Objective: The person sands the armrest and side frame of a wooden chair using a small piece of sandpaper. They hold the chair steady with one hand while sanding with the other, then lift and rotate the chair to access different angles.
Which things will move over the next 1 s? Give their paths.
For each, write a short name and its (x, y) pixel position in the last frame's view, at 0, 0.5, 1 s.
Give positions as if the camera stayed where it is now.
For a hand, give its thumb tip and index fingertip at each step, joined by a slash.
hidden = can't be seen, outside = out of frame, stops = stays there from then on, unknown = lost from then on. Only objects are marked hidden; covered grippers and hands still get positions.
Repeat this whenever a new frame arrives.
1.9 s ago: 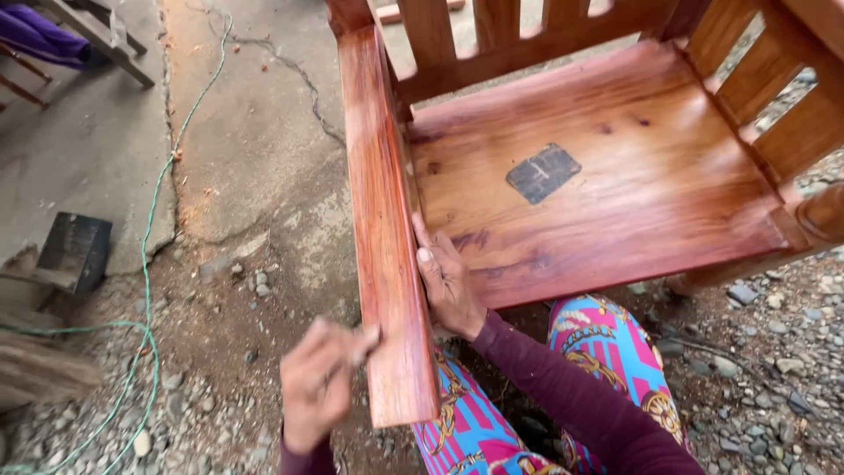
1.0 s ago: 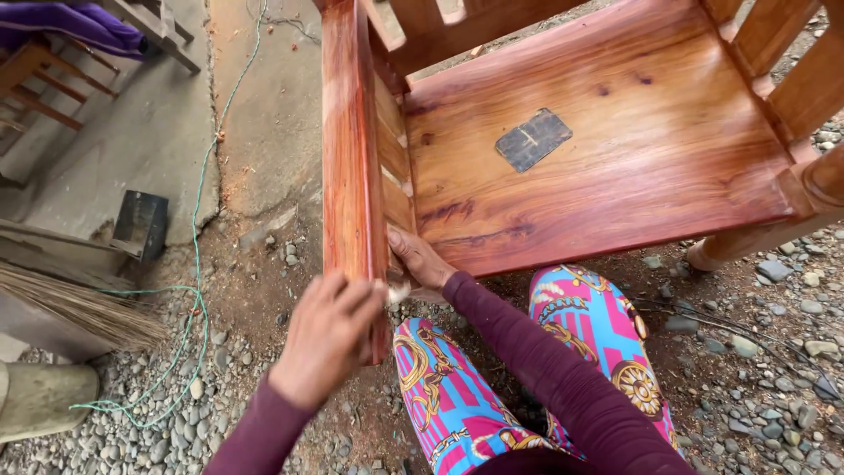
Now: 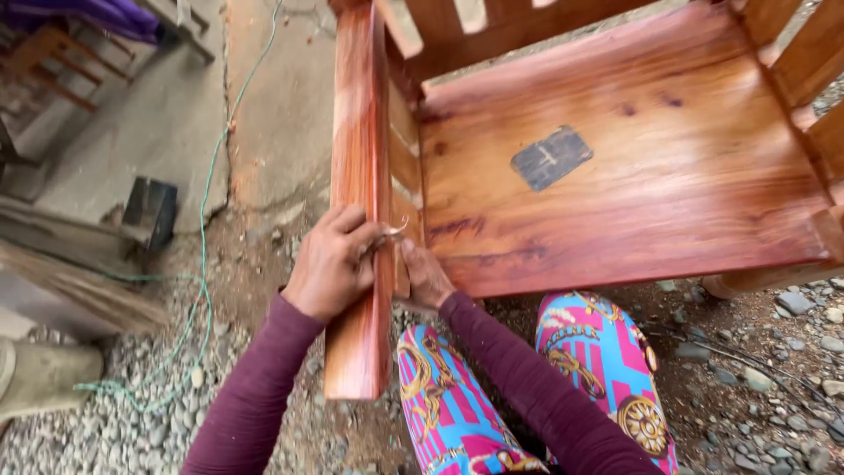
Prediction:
small folded pale sandpaper piece: (393, 231) (386, 237) (385, 146)
left hand: (367, 263)/(383, 243) (364, 253)/(378, 239) (371, 166)/(377, 159)
right hand: (403, 245)/(379, 249) (403, 243)/(382, 267) (407, 245)/(394, 269)

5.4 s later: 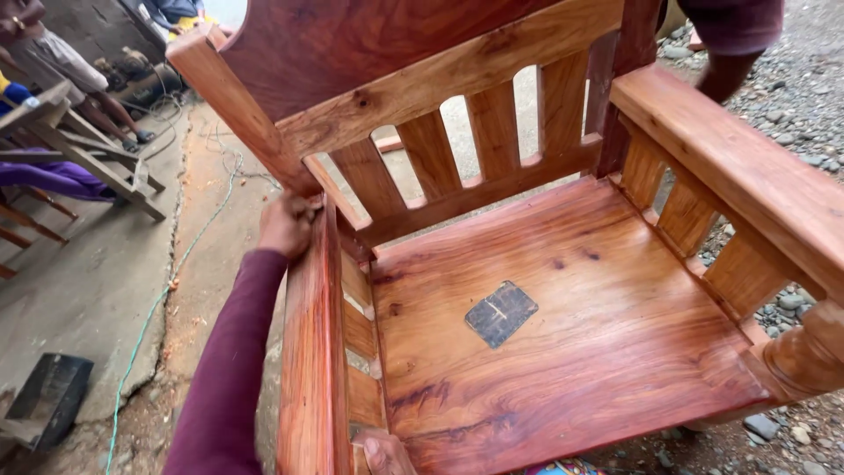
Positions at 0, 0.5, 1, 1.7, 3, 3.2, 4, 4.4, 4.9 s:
small folded pale sandpaper piece: (316, 205) (316, 224) (323, 237) (346, 220) (312, 215) (305, 241) (311, 230) stops
left hand: (306, 216)/(314, 209) (308, 230)/(311, 215) (313, 245)/(319, 239) (347, 226)/(344, 222) (306, 226)/(311, 215) (303, 245)/(308, 234) (309, 238)/(312, 230) stops

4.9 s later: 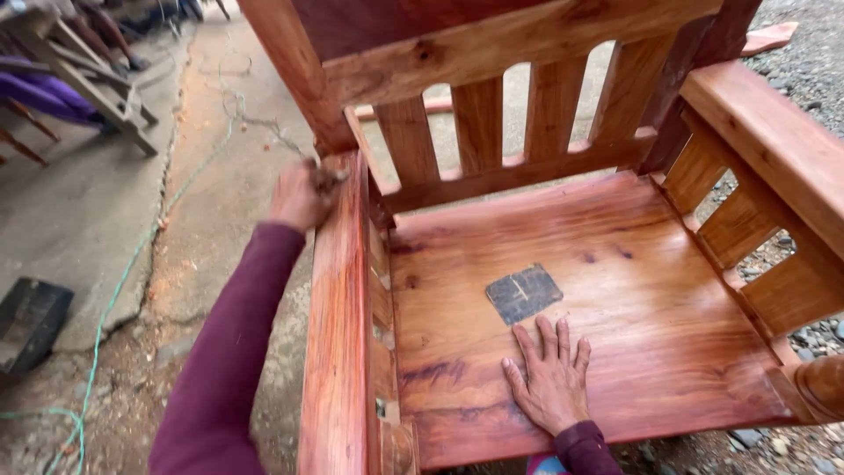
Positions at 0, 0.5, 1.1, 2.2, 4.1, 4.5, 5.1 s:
small folded pale sandpaper piece: (335, 175) (329, 153) (329, 204) (335, 418) hidden outside outside
left hand: (330, 181)/(335, 171) (324, 167)/(325, 159) (332, 213)/(335, 206) (308, 441)/(331, 427) unknown
right hand: (506, 361)/(519, 323) (507, 362)/(519, 325) (505, 358)/(516, 321) (513, 366)/(523, 331) (355, 229)/(353, 226) (355, 249)/(383, 201) (398, 205)/(408, 198)

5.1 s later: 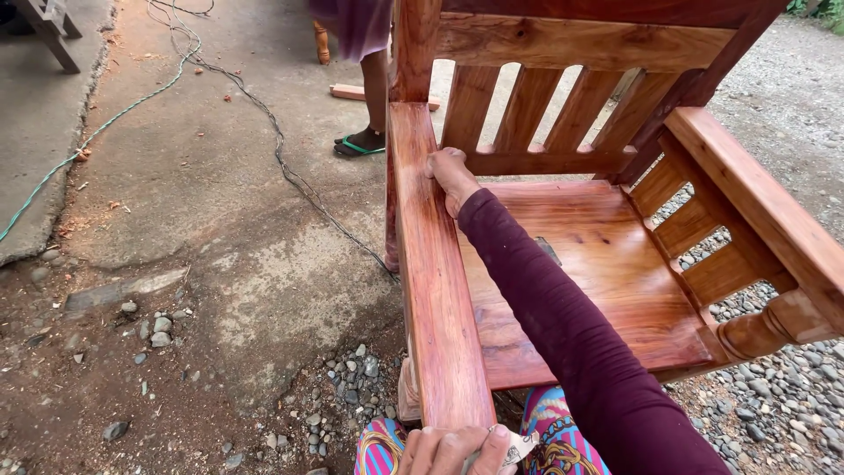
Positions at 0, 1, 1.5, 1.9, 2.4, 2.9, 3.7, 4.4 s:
small folded pale sandpaper piece: (520, 446) hidden hidden hidden (464, 312) (434, 179) (438, 147) (434, 184)
right hand: (431, 161)/(435, 158) (438, 394)/(395, 329) (404, 239)/(399, 187) (508, 440)/(474, 372) (561, 364)/(555, 338) (582, 307)/(592, 276) (569, 304)/(577, 275) (557, 298)/(563, 269)

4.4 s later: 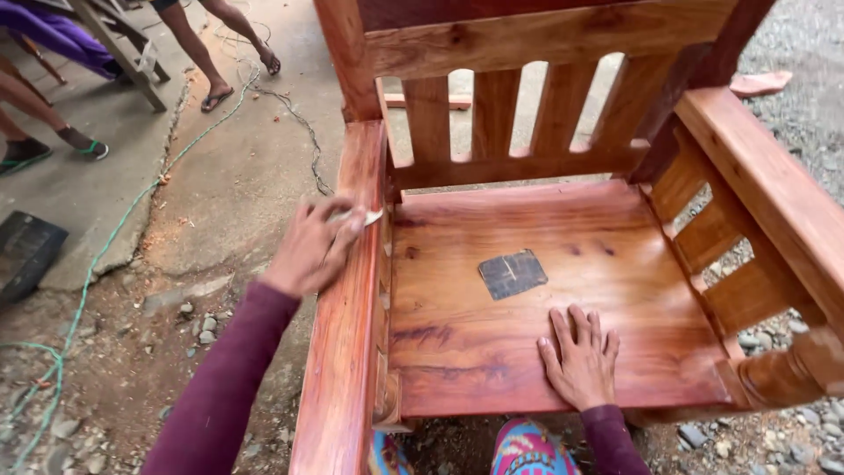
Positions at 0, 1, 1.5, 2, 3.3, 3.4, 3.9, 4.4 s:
small folded pale sandpaper piece: (371, 216) (377, 166) (368, 168) (364, 189) (360, 71) (364, 68) (360, 91) (360, 76)
left hand: (355, 229)/(361, 223) (374, 177)/(371, 177) (356, 201)/(359, 182) (354, 222)/(351, 188) (355, 82)/(356, 73) (350, 86)/(357, 73) (342, 104)/(355, 86) (348, 102)/(358, 82)
right hand: (542, 344)/(555, 311) (562, 356)/(571, 340) outside unknown

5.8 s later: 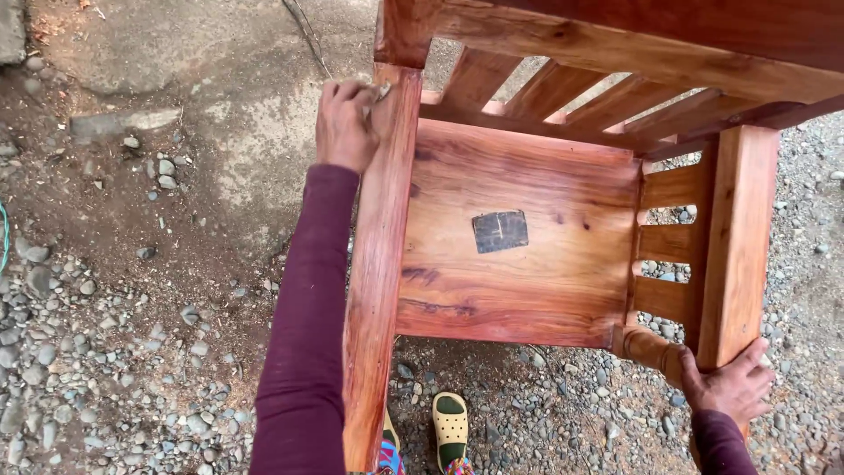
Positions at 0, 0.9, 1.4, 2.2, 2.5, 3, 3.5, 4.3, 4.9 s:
small folded pale sandpaper piece: (380, 92) (376, 111) (369, 211) (358, 242) (346, 297) (353, 227) (354, 187) (351, 300) (344, 294)
left hand: (365, 116)/(373, 100) (366, 127)/(374, 116) (360, 230)/(372, 204) (338, 275)/(353, 246) (332, 310)/(344, 287) (336, 250)/(348, 230) (352, 210)/(355, 197) (335, 317)/(346, 303) (335, 315)/(340, 289)

